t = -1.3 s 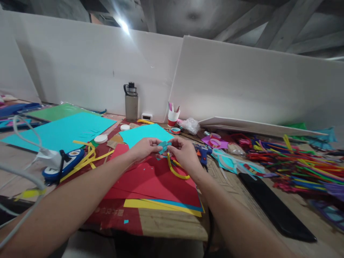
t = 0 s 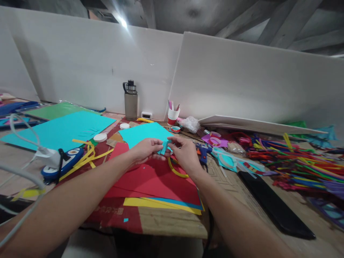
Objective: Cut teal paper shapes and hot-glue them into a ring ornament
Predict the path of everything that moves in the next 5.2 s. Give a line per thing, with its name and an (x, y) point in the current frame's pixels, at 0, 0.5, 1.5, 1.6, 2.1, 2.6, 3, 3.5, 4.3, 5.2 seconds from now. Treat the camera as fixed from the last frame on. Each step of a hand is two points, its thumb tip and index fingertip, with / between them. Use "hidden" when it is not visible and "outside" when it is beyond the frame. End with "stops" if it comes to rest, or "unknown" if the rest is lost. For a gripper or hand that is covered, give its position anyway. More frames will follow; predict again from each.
scissors with yellow and red handles: (171, 158) (171, 158) (171, 158) (171, 158) (171, 158) (171, 158) (170, 156) (177, 138) (168, 150) (168, 150)
small teal paper piece: (164, 145) (165, 144) (157, 144) (159, 145) (162, 142) (166, 140) (151, 133) (156, 134) (152, 131) (152, 130)
bunch of short teal paper strips: (165, 148) (166, 147) (161, 162) (161, 167) stops
left hand: (167, 146)/(166, 146) (165, 145)/(163, 144) (162, 142)/(160, 144) (163, 143)/(161, 145) (164, 152)/(161, 155) (165, 137)/(161, 140) (159, 134)/(153, 134) (156, 132)/(152, 132) (151, 129)/(150, 129) (150, 129)/(150, 129)
right hand: (169, 144)/(167, 139) (170, 143)/(167, 139) (164, 157)/(162, 154) (165, 149)/(166, 148) (175, 138)/(175, 141) (169, 139)/(170, 143) (174, 163)/(176, 157) (174, 148)/(170, 135) (160, 150)/(161, 152) (159, 149)/(161, 151)

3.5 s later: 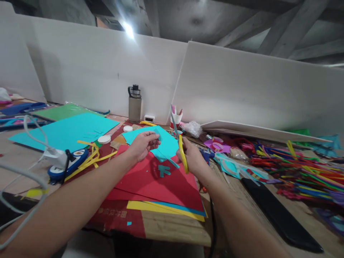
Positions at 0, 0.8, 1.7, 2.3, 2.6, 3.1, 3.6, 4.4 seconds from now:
scissors with yellow and red handles: (181, 142) (172, 154) stops
right hand: (177, 152)/(174, 139) (164, 153)/(165, 155) (163, 152)/(164, 155) (162, 152)/(163, 153) (162, 153)/(163, 155) (162, 153)/(162, 153) (163, 152)/(165, 157) (163, 152)/(165, 156)

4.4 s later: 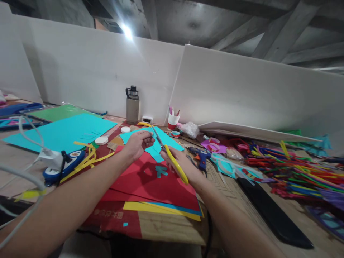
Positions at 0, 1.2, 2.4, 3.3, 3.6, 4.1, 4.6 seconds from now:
scissors with yellow and red handles: (169, 153) (171, 154) (170, 154) (177, 149) (152, 178) (144, 188) (144, 188)
small teal paper piece: (154, 135) (154, 135) (154, 134) (150, 130) (140, 124) (135, 121) (133, 120)
left hand: (152, 134)/(151, 134) (153, 134)/(152, 134) (153, 135)/(152, 135) (151, 131)/(148, 130) (142, 124)/(135, 125) (139, 124)/(135, 125) (137, 123)/(135, 123)
right hand: (160, 152)/(163, 157) (161, 153)/(164, 158) (160, 152)/(163, 159) (168, 146)/(167, 151) (154, 178)/(154, 168) (160, 151)/(161, 156) unknown

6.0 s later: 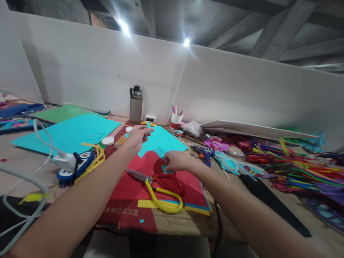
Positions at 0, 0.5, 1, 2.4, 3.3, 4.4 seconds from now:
small teal paper piece: (149, 125) (157, 137) (165, 144) (167, 144) (166, 137) (165, 136)
bunch of short teal paper strips: (167, 169) (166, 147) (169, 147) (174, 142) (172, 139) (166, 138)
left hand: (154, 130)/(152, 129) (162, 139)/(158, 140) (170, 147)/(165, 148) (169, 146)/(166, 149) (168, 140)/(167, 143) (167, 138)/(168, 143)
right hand: (168, 171)/(169, 167) (165, 151)/(168, 148) (169, 148)/(170, 147) (173, 143)/(172, 136) (173, 143)/(175, 145) (173, 139)/(172, 138)

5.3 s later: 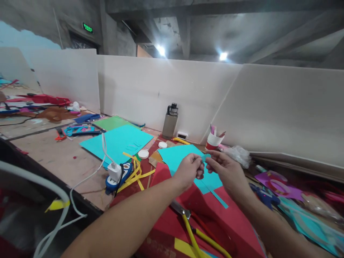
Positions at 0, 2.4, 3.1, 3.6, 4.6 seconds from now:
small teal paper piece: (205, 158) hidden hidden (213, 174) hidden
bunch of short teal paper strips: (206, 160) hidden hidden (213, 188) hidden
teal paper offcut with a thin tail: (209, 184) (209, 184) (209, 184) (196, 163) (173, 127)
left hand: (204, 157)/(201, 161) (192, 157)/(195, 162) (203, 158)/(199, 163) (218, 177)/(212, 179) (187, 136)/(182, 138)
right hand: (205, 158)/(204, 153) (163, 127)/(162, 128) (218, 192)/(217, 193) (213, 180)/(211, 181) (214, 246)/(201, 224)

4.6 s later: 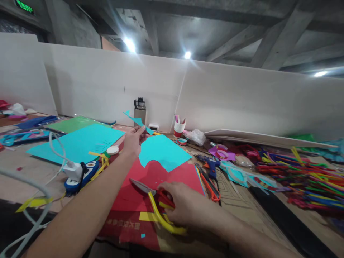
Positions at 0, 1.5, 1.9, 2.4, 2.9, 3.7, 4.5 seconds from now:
scissors with yellow and red handles: (156, 199) (180, 162) stops
teal paper offcut with a thin tail: (138, 122) (150, 130) stops
left hand: (147, 127)/(143, 130) (158, 136)/(154, 139) (159, 137)/(156, 140) stops
right hand: (169, 210)/(161, 198) (171, 160)/(172, 161) (169, 161)/(170, 165) stops

